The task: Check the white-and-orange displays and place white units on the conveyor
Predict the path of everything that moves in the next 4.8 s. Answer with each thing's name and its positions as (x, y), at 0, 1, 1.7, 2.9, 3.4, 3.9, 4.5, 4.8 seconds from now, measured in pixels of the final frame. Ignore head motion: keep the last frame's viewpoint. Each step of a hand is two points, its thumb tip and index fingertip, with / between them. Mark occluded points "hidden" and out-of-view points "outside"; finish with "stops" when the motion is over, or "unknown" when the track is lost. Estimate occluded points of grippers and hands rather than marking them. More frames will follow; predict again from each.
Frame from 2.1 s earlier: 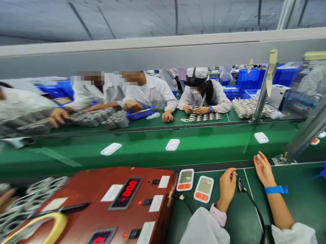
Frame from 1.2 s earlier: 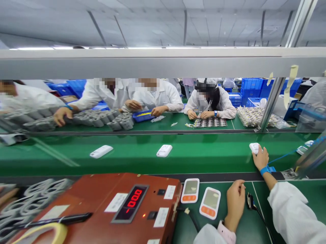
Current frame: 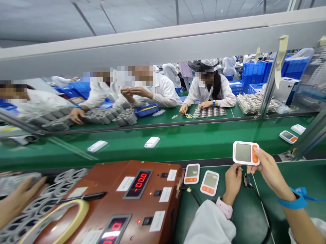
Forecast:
white-and-orange display unit: (246, 153) (234, 139) (162, 140) stops
white-and-orange display unit: (288, 137) (288, 137) (259, 138) (252, 155) (252, 158) (252, 160) (253, 160) (288, 159)
right hand: (253, 149)/(245, 150) (244, 141)/(246, 140) (261, 140)/(268, 136) (258, 160)/(252, 150) (258, 160)/(253, 149) (259, 162)/(254, 149) (260, 161)/(254, 149) (294, 159)/(288, 154)

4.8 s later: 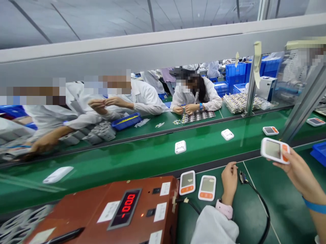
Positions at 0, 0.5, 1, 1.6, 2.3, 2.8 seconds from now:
white-and-orange display unit: (275, 150) outside hidden hidden hidden hidden
white-and-orange display unit: (270, 131) (270, 131) (270, 131) (249, 135) (243, 146) (257, 156)
right hand: (280, 149)/(275, 145) outside (325, 149)/(316, 149) (249, 136)/(255, 128) (251, 147)/(251, 142) (256, 154)/(252, 146)

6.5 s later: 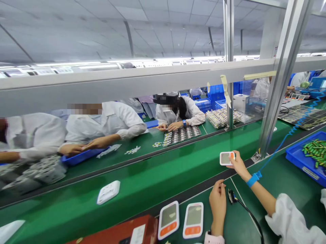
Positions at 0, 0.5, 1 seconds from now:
white-and-orange display unit: (227, 159) (229, 156) (221, 164)
right hand: (229, 156)/(231, 152) (236, 158)/(233, 149) (234, 164)/(230, 153)

